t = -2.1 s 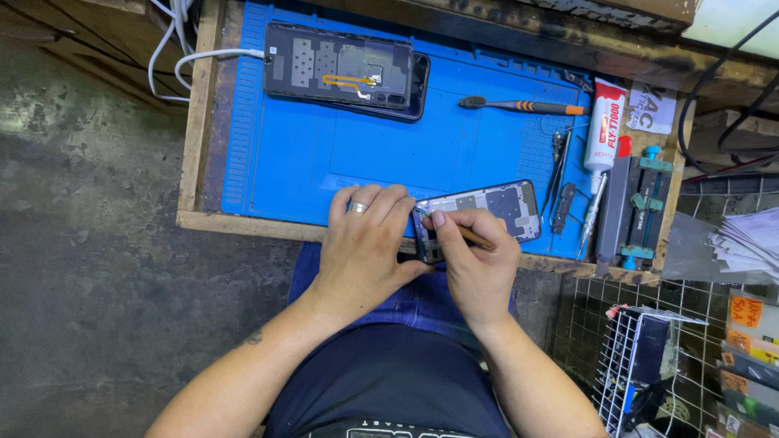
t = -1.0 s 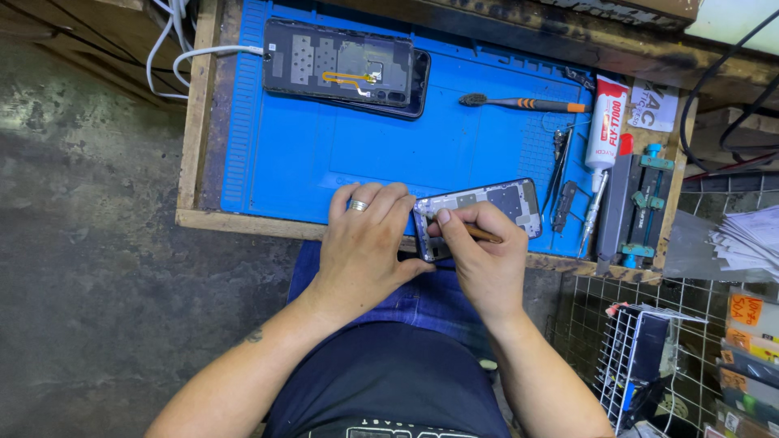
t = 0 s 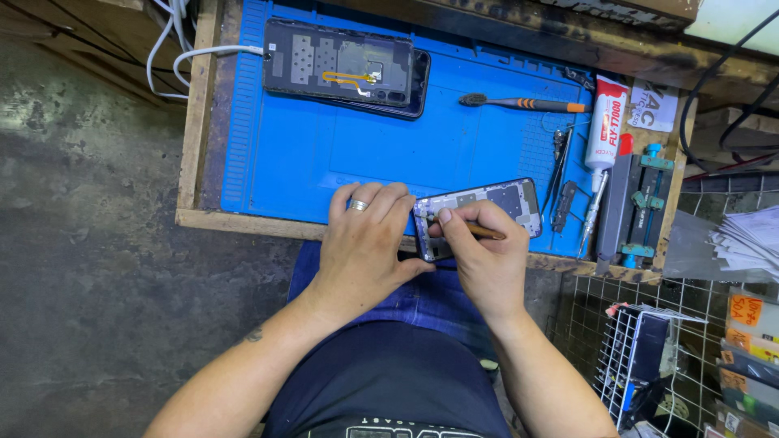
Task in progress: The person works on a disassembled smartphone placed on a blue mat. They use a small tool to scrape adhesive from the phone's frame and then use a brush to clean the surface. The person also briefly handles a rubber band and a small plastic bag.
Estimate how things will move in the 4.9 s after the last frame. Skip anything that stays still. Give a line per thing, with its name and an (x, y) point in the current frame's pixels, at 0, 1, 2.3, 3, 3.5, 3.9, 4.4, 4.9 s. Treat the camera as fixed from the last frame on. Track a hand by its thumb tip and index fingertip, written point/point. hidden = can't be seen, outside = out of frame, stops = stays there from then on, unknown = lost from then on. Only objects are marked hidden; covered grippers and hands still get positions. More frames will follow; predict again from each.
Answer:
craft knife with copper-colored handle: (470, 227) (473, 235) (457, 245) (477, 231) (458, 246) (452, 248) (454, 253) (450, 256)
right hand: (446, 213)/(444, 220) (449, 225)/(449, 230) (437, 235)/(443, 232) (460, 219)/(459, 217) (439, 235)/(443, 232) (430, 234)/(437, 232) (434, 240)/(441, 238) (430, 243)/(437, 238)

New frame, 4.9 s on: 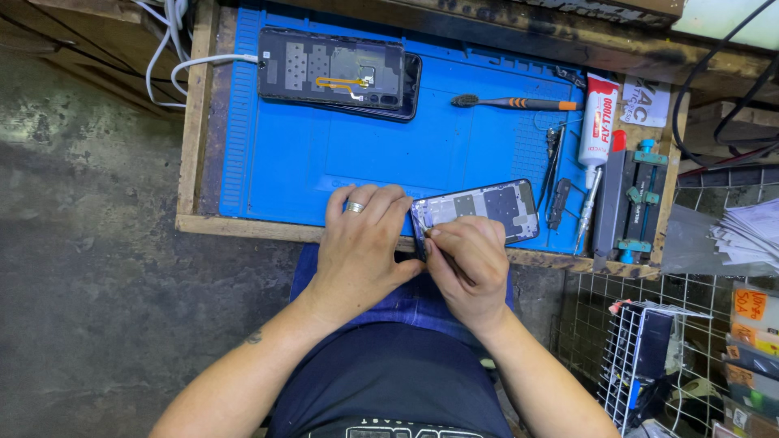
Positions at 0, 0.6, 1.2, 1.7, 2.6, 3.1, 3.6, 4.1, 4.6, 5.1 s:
craft knife with copper-colored handle: (447, 254) (447, 254) (443, 254) (442, 255) (439, 252) (435, 246) (436, 248) (464, 240) (476, 231) (459, 237)
left hand: (418, 264)/(410, 201) (420, 265)/(410, 202) (419, 264)/(409, 201) (419, 264)/(409, 201) (420, 265)/(410, 201) (418, 262)/(412, 202) (418, 264)/(410, 202) (425, 274)/(410, 203) (410, 189)/(400, 193) (425, 215)/(417, 206)
right hand: (427, 243)/(433, 237) (428, 240)/(434, 236) (428, 246)/(435, 239) (428, 248)/(434, 239) (425, 245)/(431, 236) (423, 239)/(429, 230) (425, 243)/(431, 235) (452, 227)/(459, 220) (470, 225)/(474, 211) (457, 235)/(456, 225)

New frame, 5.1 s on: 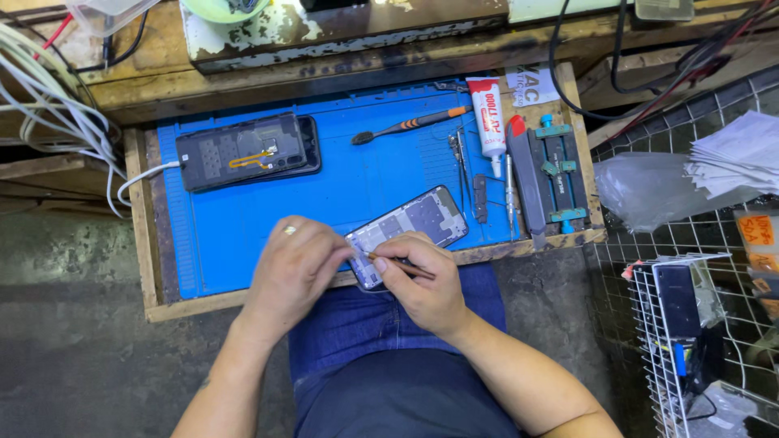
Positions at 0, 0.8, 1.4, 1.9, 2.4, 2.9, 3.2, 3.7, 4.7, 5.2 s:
disassembled phone frame with silver interior: (405, 236) (373, 227) (382, 238) (384, 239) (384, 227) stops
craft knife with copper-colored handle: (402, 264) (504, 211) (473, 225) (453, 208) stops
left hand: (348, 256)/(338, 251) (351, 275)/(321, 209) (355, 279)/(345, 210) (355, 280)/(350, 205) (296, 228)/(280, 206) (231, 222)/(228, 235) (244, 220)/(235, 233) (250, 218)/(236, 234) outside outside
right hand: (381, 265)/(378, 256) (487, 208)/(491, 186) (464, 229)/(469, 196) (451, 228)/(453, 201) (454, 233)/(468, 201) (483, 203)/(487, 186) (479, 200)/(485, 185) (485, 196)/(490, 183) (489, 189)/(491, 179) (487, 186)/(489, 177)

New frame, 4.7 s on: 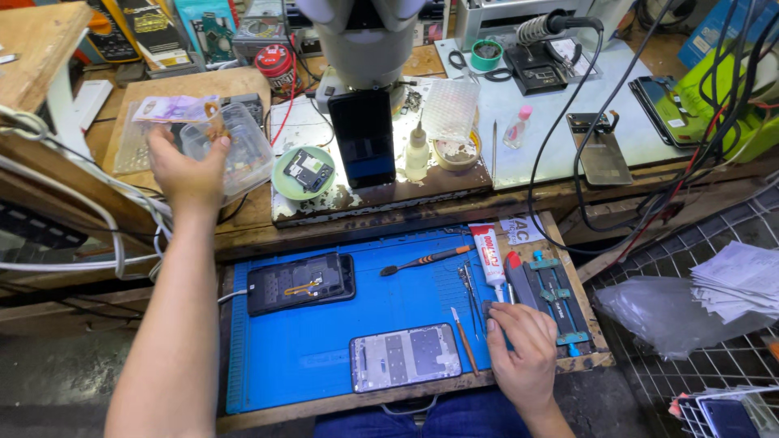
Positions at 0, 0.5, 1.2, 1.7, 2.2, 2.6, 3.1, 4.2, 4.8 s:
small clear plastic cup with brown contents: (203, 137) (196, 127) (184, 94) (302, 340) (312, 417) (314, 426) outside hidden outside
thin wooden skewer: (174, 117) (172, 115) (157, 112) (277, 385) (318, 414) (347, 389) (336, 411) (358, 390) outside
left hand: (224, 140)/(166, 126) (232, 124)/(176, 99) (212, 107)/(181, 93) (328, 350)/(285, 317) (332, 428)/(297, 398) (337, 432)/(299, 399) outside outside outside
right hand: (492, 321)/(493, 313) (490, 319)/(491, 311) (491, 318)/(491, 312) (399, 409)/(398, 375) (347, 403)/(344, 398) (382, 360)/(377, 365) (389, 362)/(381, 364) (402, 411)/(397, 414) outside

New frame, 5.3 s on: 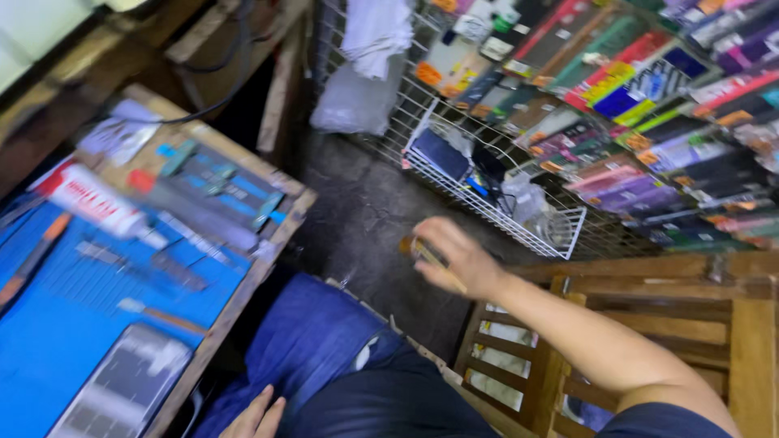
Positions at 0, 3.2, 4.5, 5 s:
small clear plastic cup with brown contents: (425, 252) (548, 437) (678, 395) (666, 378)
left hand: (270, 414)/(278, 397) (235, 264)/(223, 246) unknown
right hand: (419, 268)/(418, 230) (525, 394)/(566, 389) (658, 374)/(706, 378) (639, 357)/(690, 358)

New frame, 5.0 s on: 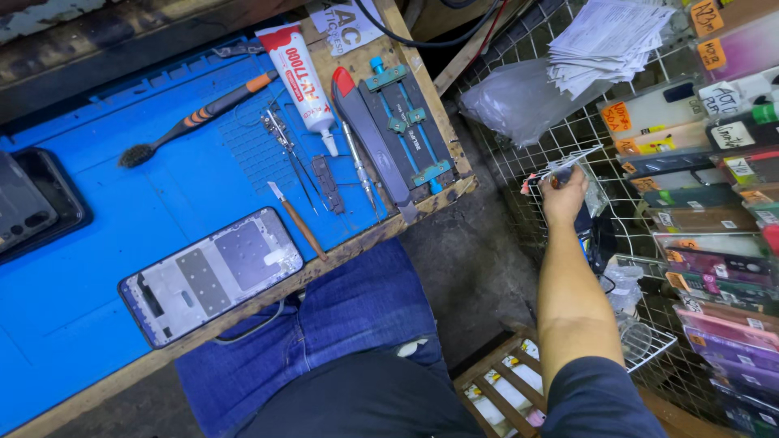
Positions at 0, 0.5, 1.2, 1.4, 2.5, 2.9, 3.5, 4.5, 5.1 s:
disassembled phone frame with silver interior: (212, 276) (212, 276) (212, 276) (212, 276) (212, 276) (212, 276) (212, 276) (109, 319) outside
small clear plastic cup with brown contents: (560, 176) (561, 169) (512, 217) (471, 257) stops
black and orange toothbrush: (198, 118) (198, 118) (198, 118) (198, 118) (137, 114) (140, 119) (114, 106) (121, 58) (141, 63)
dark phone back cover with orange flex cable: (22, 204) (22, 204) (22, 204) (22, 204) outside outside outside outside hidden
right hand: (534, 168)/(577, 144) (538, 174)/(585, 155) (477, 161)/(493, 139) (253, 153)/(235, 123) (163, 118)/(145, 106) (160, 123)/(146, 112) (140, 110)/(125, 98) (139, 71)/(132, 50) (152, 74)/(150, 55)

